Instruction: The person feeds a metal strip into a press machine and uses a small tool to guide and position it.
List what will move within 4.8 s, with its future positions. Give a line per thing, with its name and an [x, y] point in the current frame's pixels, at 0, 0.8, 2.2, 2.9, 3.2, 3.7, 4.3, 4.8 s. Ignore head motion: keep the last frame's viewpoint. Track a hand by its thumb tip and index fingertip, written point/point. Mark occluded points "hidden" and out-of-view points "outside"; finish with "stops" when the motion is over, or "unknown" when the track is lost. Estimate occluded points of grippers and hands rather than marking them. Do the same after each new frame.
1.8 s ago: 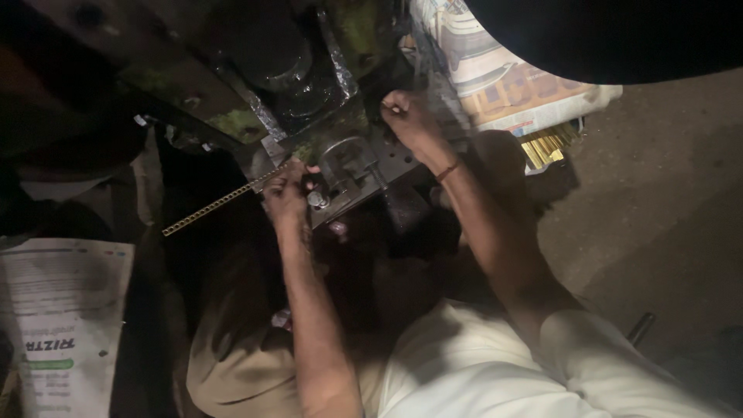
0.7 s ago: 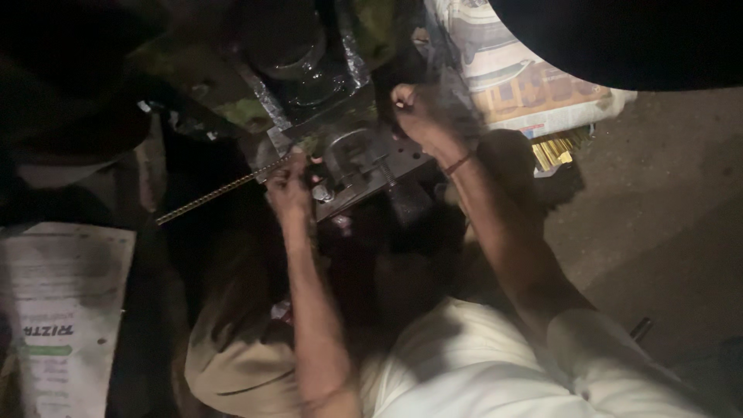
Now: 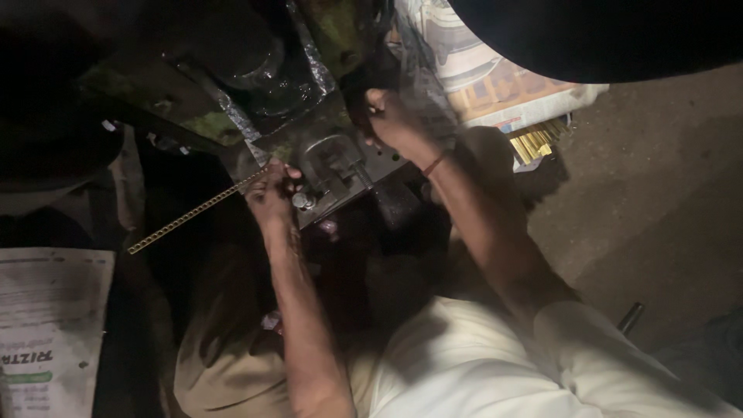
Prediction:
perforated brass strip: [232, 189] [230, 187] [224, 193] [215, 197] [208, 199] [181, 216] [181, 216] [181, 223]
flat brass strip: hidden hidden [517, 172] [523, 166] [531, 161] [509, 120] [469, 45] [479, 50]
left hand: [277, 161]/[288, 172] [273, 157]/[286, 164] [270, 170]/[275, 169] [260, 163]/[273, 169] [256, 162]/[271, 167] [254, 165]/[262, 168] [235, 175]/[252, 176] [231, 182]/[252, 183]
right hand: [361, 115]/[360, 117] [369, 113]/[369, 109] [518, 178]/[516, 176] [523, 166]/[517, 166] [541, 164]/[537, 169] [512, 232]/[500, 232] [433, 59]/[426, 55] [437, 72]/[431, 66]

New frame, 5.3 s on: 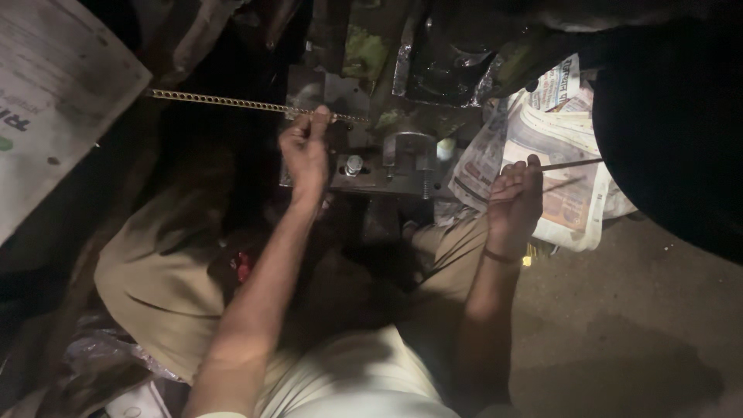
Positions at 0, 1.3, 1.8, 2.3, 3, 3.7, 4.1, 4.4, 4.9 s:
perforated brass strip: [258, 106] [254, 107] [313, 196] outside hidden hidden hidden hidden hidden
flat brass strip: [569, 165] [565, 163] [555, 172] [494, 198] [536, 211] [505, 173] [488, 130] [492, 124] [508, 129]
left hand: [325, 110]/[331, 127] [262, 103]/[277, 118] [356, 201]/[369, 210] [230, 235]/[213, 197] [330, 252]/[327, 249] [294, 194]/[295, 197] [295, 160]/[294, 165] [310, 112]/[311, 123] [337, 83]/[336, 97]
right hand: [531, 169]/[531, 159] [532, 170]/[529, 162] [532, 183]/[523, 186] [448, 215]/[451, 206] [511, 209]/[502, 202] [517, 170]/[508, 161] [509, 120]/[498, 115] [508, 115]/[497, 114] [511, 120]/[492, 122]

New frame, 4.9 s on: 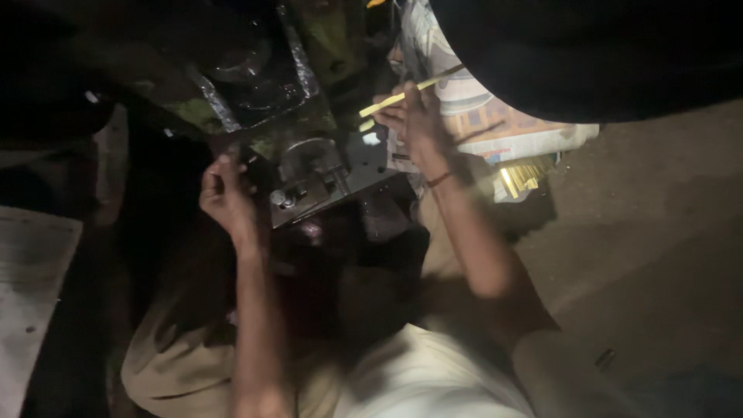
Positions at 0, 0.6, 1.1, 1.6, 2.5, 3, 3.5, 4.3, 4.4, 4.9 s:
right hand: [411, 80]/[398, 91] [407, 82]/[406, 79] [399, 80]/[390, 90] [405, 78]/[400, 88] [391, 82]/[387, 91] [395, 83]/[395, 87] [394, 79]/[386, 92] [396, 78]/[388, 87] [394, 81]/[385, 91] [404, 80]/[389, 91]

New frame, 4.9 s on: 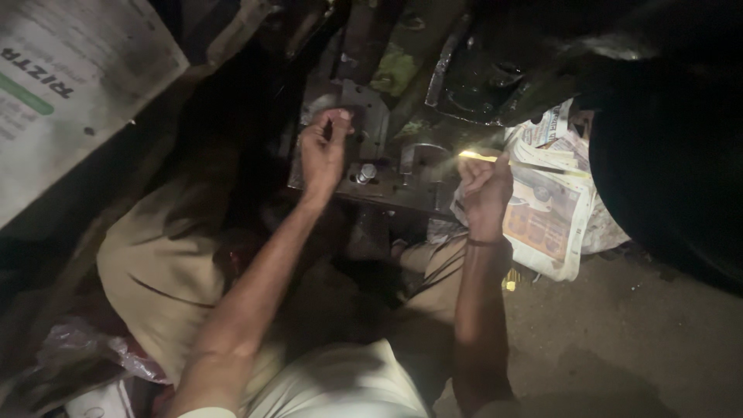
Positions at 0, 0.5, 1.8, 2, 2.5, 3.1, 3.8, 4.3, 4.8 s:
left hand: [345, 114]/[351, 118] [345, 113]/[349, 119] [378, 130]/[371, 137] [379, 130]/[376, 140] [371, 132]/[365, 140] [370, 132]/[370, 137] [370, 136]/[363, 145] [370, 132]/[364, 143] [368, 131]/[364, 138]

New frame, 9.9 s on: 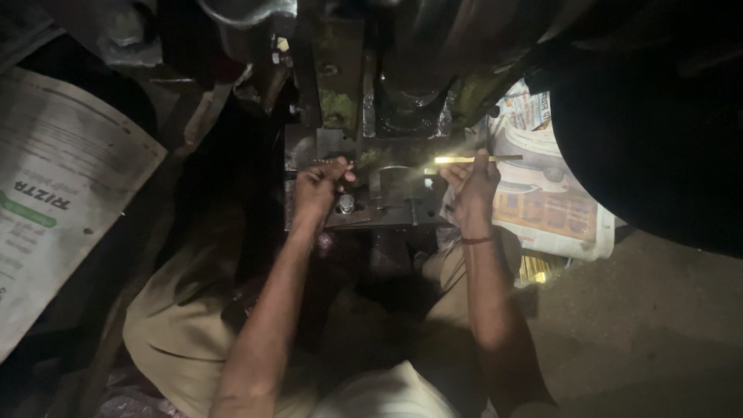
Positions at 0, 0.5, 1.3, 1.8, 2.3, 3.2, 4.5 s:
flat brass strip: [478, 159] [477, 159] [475, 159] [473, 160] [466, 159] stops

